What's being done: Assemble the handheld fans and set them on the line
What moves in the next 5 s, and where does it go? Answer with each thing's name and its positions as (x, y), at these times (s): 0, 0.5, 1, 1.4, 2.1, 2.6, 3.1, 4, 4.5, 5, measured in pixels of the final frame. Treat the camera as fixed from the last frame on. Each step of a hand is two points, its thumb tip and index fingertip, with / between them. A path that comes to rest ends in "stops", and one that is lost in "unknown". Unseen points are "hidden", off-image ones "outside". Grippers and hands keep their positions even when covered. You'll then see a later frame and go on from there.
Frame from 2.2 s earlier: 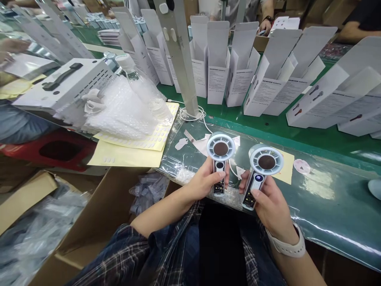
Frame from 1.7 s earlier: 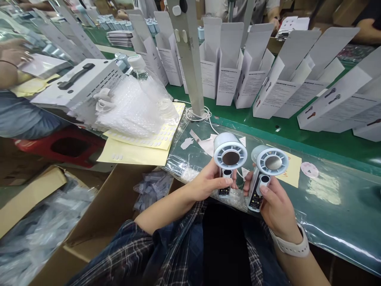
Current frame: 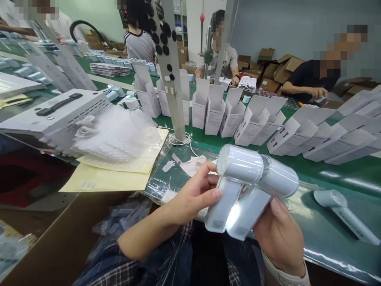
light blue handheld fan: (232, 183) (227, 183) (222, 176) (226, 175) (223, 180) (228, 186) (213, 202) (138, 194) (224, 182) (224, 175)
light blue handheld fan: (262, 193) (263, 193) (253, 193) (256, 191) (245, 191) (252, 192) (244, 216) hidden hidden (242, 175)
left hand: (223, 190)/(226, 174) (230, 196)/(236, 180) (226, 178)/(224, 176) (224, 185)/(228, 170) (218, 183)/(221, 173) (224, 196)/(230, 180) (219, 194)/(227, 188) (161, 156)/(173, 148) (223, 212)/(214, 159) (113, 138)/(110, 137)
right hand: (271, 192)/(258, 185) (269, 188)/(252, 182) (259, 186)/(245, 193) (266, 192)/(255, 179) (248, 183)/(245, 176) (252, 189)/(251, 174) (233, 204)/(233, 185) unknown

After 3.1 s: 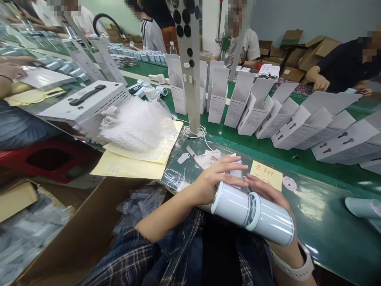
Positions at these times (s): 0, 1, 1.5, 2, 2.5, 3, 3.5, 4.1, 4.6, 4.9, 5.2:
light blue handheld fan: (231, 199) (160, 185) (242, 180) (240, 172) (240, 167) (223, 176) (237, 180) (240, 175) (232, 201) (244, 209) (292, 146)
light blue handheld fan: (269, 218) hidden hidden (260, 173) stops
clear bubble wrap bag: hidden hidden hidden (131, 127) (186, 153) (191, 157) (219, 160) (210, 140) (221, 217) (240, 210) (278, 145)
left hand: (238, 192)/(247, 186) (184, 148)/(192, 141) (243, 211)/(231, 155) (132, 128)/(129, 128) (203, 163)/(204, 160) (210, 164)/(213, 158) (213, 174)/(235, 170) (232, 186)/(244, 180) (237, 186)/(259, 172) (241, 210)/(263, 207) (210, 188)/(222, 189)

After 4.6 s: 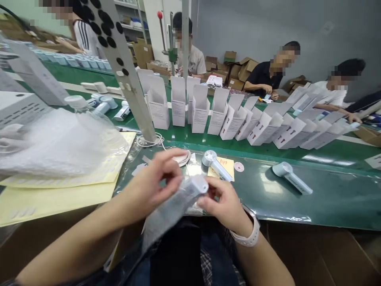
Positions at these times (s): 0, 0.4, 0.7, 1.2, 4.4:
light blue handheld fan: (186, 195) (186, 194) (224, 137) (218, 102) hidden
clear bubble wrap bag: (171, 210) (183, 196) (216, 138) (216, 101) hidden
left hand: (182, 178)/(192, 160) (181, 194)/(184, 182) (163, 190)/(171, 185) (171, 188)/(177, 180) (76, 152)/(84, 153)
right hand: (188, 200)/(192, 192) (176, 214)/(185, 175) (212, 137)/(220, 129) (218, 110)/(223, 102) (224, 169)/(225, 159)

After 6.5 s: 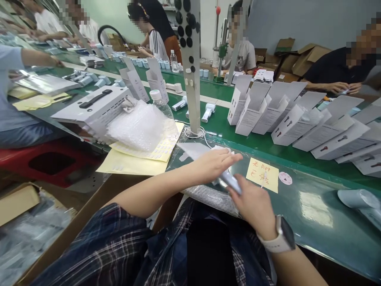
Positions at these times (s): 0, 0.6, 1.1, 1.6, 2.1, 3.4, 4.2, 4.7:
light blue handheld fan: (228, 176) (245, 183) (261, 177) (295, 94) (288, 101) hidden hidden hidden
clear bubble wrap bag: (201, 153) (241, 180) (254, 175) (291, 94) (286, 100) hidden hidden hidden
white charging cable: (237, 179) (237, 179) (237, 179) (237, 179) (237, 179) (237, 179) (243, 190) (245, 188)
left hand: (225, 161)/(239, 155) (240, 142)/(251, 128) (267, 215)/(269, 216) (248, 172)/(251, 166) (251, 178)/(255, 168) (246, 174)/(251, 165) (246, 177)/(250, 170) (246, 182)/(249, 175)
right hand: (231, 183)/(234, 176) (255, 206)/(251, 194) (258, 169)/(258, 165) (295, 99)/(309, 92) (286, 107)/(296, 98) (277, 100)/(286, 102) (263, 173)/(264, 179) (260, 171)/(258, 174)

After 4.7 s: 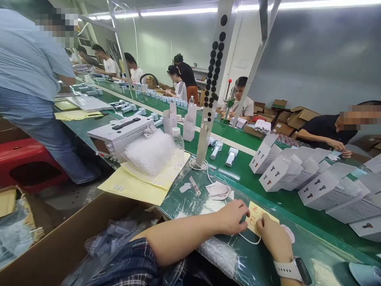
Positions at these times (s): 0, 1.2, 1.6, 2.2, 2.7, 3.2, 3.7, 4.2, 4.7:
light blue handheld fan: (217, 149) (231, 155) (232, 178) (228, 182) (225, 182) (226, 185) (246, 192) (246, 185) (246, 185)
light blue handheld fan: (231, 156) (241, 155) (249, 176) (241, 178) (240, 178) (241, 180) (257, 178) (270, 182) (269, 183)
white charging cable: (245, 239) (226, 220) (234, 230) (221, 227) (218, 230) (225, 241) (233, 231) stops
left hand: (247, 233)/(250, 224) (239, 161)/(232, 158) (234, 175)/(239, 176) (219, 177)/(235, 191) (214, 174)/(230, 190) (215, 181)/(233, 195) (244, 202)/(248, 196) (247, 198)/(245, 193) (248, 202)/(248, 192)
right hand: (263, 222)/(260, 225) (251, 212)/(250, 215) (248, 212)/(245, 216) (231, 218)/(228, 231) (237, 219)/(233, 232) (242, 222)/(238, 236) (253, 216)/(252, 200) (263, 209)/(259, 202) (260, 212)/(256, 205)

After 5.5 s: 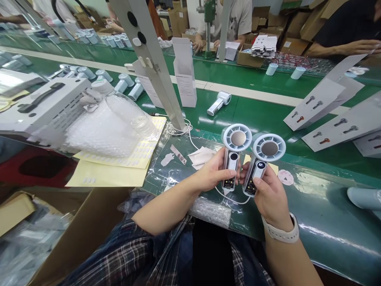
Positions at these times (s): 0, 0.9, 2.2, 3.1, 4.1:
light blue handheld fan: (234, 153) (236, 156) (236, 166) (247, 190) (232, 229)
light blue handheld fan: (263, 160) (262, 161) (277, 176) (288, 202) (287, 256)
left hand: (241, 173)/(236, 158) (242, 169)/(238, 158) (224, 180)/(228, 160) (240, 212)/(239, 179) (243, 223)/(255, 213)
right hand: (252, 174)/(249, 166) (255, 169)/(251, 166) (279, 182)/(265, 171) (309, 204)/(288, 185) (259, 250)/(280, 229)

